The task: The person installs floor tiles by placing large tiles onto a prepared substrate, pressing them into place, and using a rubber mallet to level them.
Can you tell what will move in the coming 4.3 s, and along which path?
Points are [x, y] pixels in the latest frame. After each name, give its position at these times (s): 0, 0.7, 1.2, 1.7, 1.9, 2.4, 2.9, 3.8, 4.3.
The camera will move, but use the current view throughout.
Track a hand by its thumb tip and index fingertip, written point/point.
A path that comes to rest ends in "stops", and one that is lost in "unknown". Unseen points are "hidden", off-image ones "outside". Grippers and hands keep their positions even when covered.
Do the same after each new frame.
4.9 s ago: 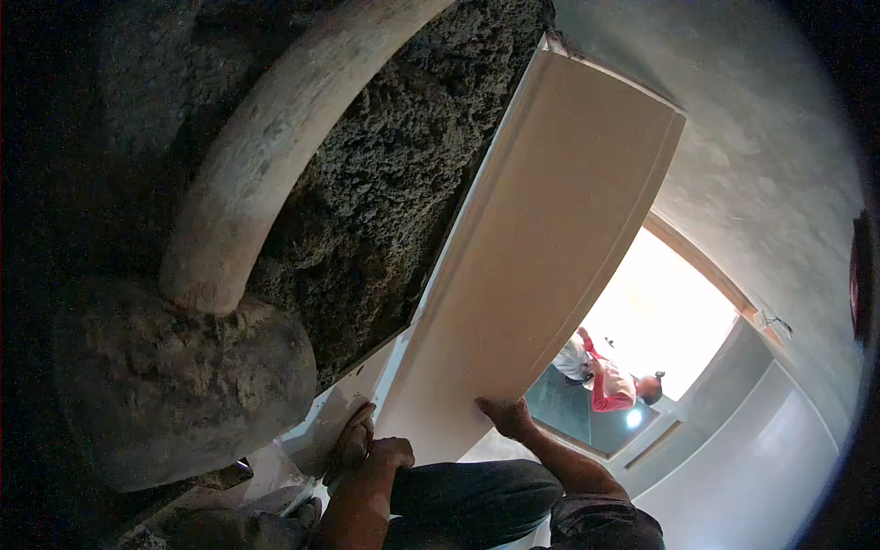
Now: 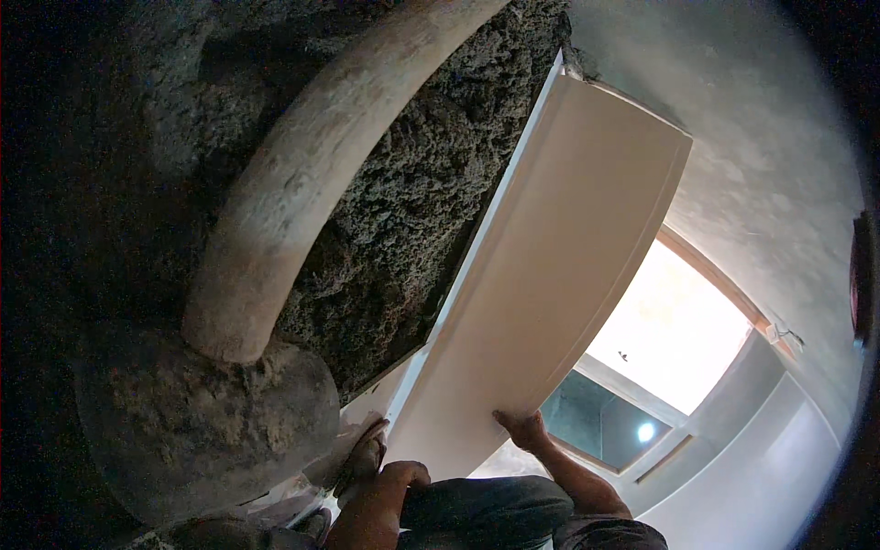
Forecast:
right hand: [496, 413]/[503, 401] [495, 412]/[504, 394] [494, 409]/[504, 390] [506, 406]/[504, 402] [506, 409]/[504, 404] [510, 408]/[506, 400] [511, 403]/[509, 397] stops

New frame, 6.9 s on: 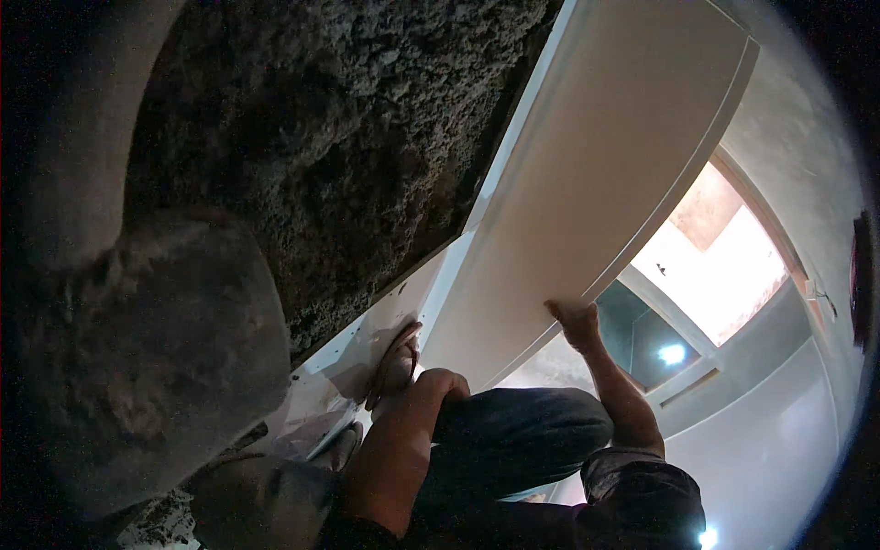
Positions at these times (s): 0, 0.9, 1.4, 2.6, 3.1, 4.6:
large white floor tile: [584, 165] [542, 213] [547, 211] [534, 203] [528, 172] [548, 169]
left hand: [463, 397]/[462, 399] [450, 411]/[448, 417] [452, 411]/[445, 416] [400, 225]/[409, 179] [388, 228]/[405, 182] [412, 244]/[424, 216]
right hand: [548, 303]/[550, 303] [542, 305]/[549, 298] [540, 310]/[549, 303] [543, 262]/[544, 262] [540, 218]/[539, 218] [548, 206]/[554, 206]

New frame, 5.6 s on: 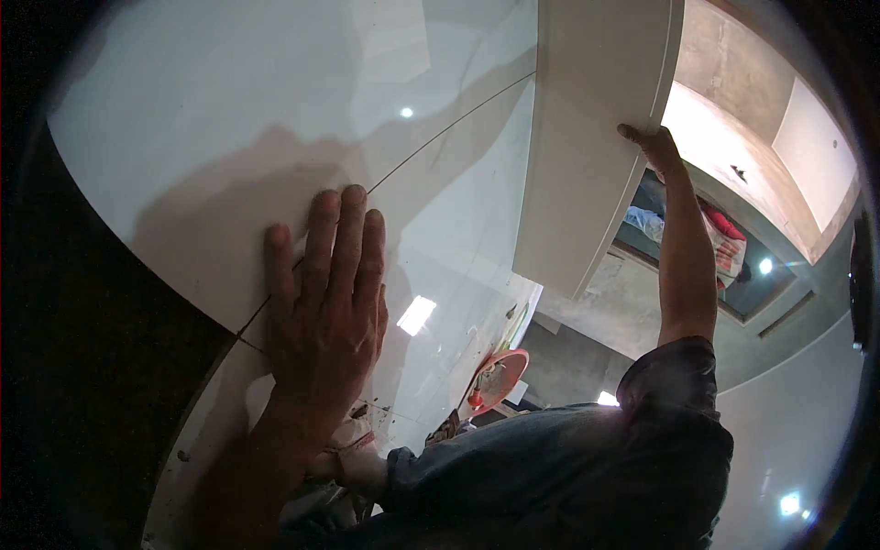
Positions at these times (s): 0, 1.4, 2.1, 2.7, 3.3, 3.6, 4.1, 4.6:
large white floor tile: [594, 110] [452, 296] [495, 242] stops
left hand: [375, 289]/[375, 221] [259, 301]/[197, 253] [285, 327]/[259, 272] [428, 181]/[433, 115] [512, 76]/[532, 51] outside unknown
right hand: [620, 128]/[626, 126] [474, 317]/[469, 323] [379, 203]/[392, 130] [546, 81]/[556, 83] [535, 87]/[548, 86] stops

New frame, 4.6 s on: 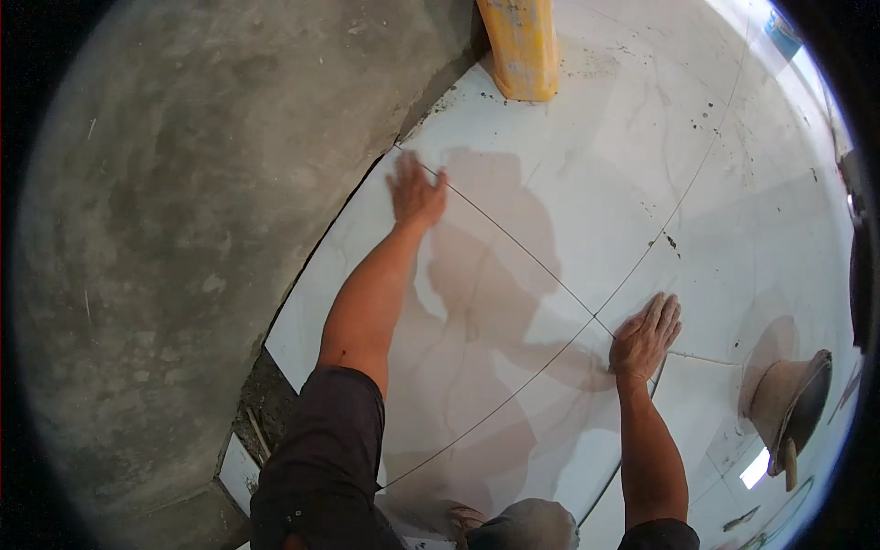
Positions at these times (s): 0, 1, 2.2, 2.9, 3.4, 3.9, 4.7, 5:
left hand: [446, 172]/[413, 152] [413, 166]/[380, 158] [551, 293]/[541, 249] [427, 165]/[405, 153] [564, 336]/[565, 291] [487, 461]/[480, 432] [408, 481]/[379, 467] [449, 504]/[427, 482]
right hand: [644, 315]/[665, 293] [643, 315]/[664, 294] [647, 311]/[668, 289] [641, 314]/[663, 291] [637, 316]/[660, 292] [626, 310]/[650, 288] [530, 460]/[545, 442] [530, 470]/[543, 452]

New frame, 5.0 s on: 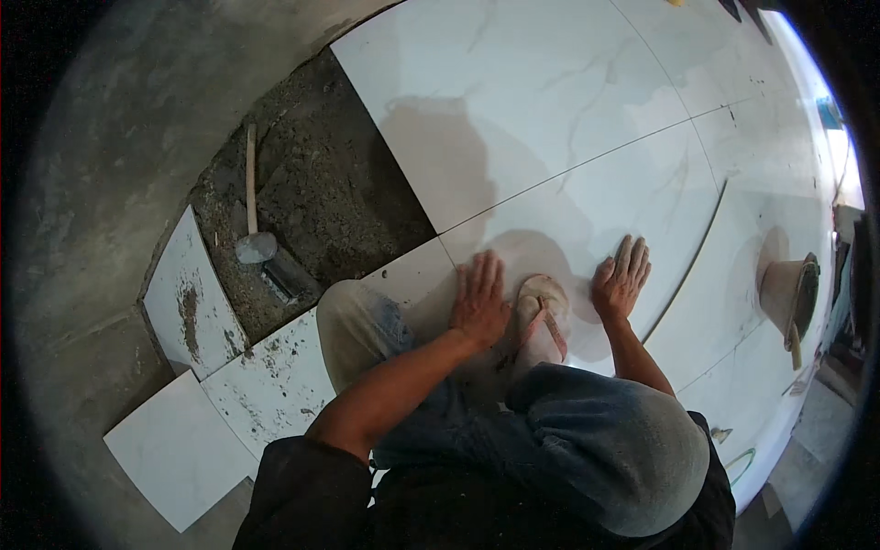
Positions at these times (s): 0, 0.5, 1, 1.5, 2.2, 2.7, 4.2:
rubber mallet with wooden handle: [252, 203] [252, 203] [252, 203] [252, 203] [251, 200] [374, 292] [464, 114]
left hand: [505, 297]/[486, 258] [460, 248]/[421, 224] [460, 248]/[429, 228] [436, 204]/[408, 191] [275, 236]/[248, 225] [340, 353]/[323, 299] [372, 116]/[356, 91]
right hand: [611, 259]/[630, 236] [611, 264]/[631, 240] [613, 265]/[632, 240] [616, 267]/[634, 243] [607, 263]/[629, 242] [449, 281]/[440, 220] [453, 140]/[464, 166]

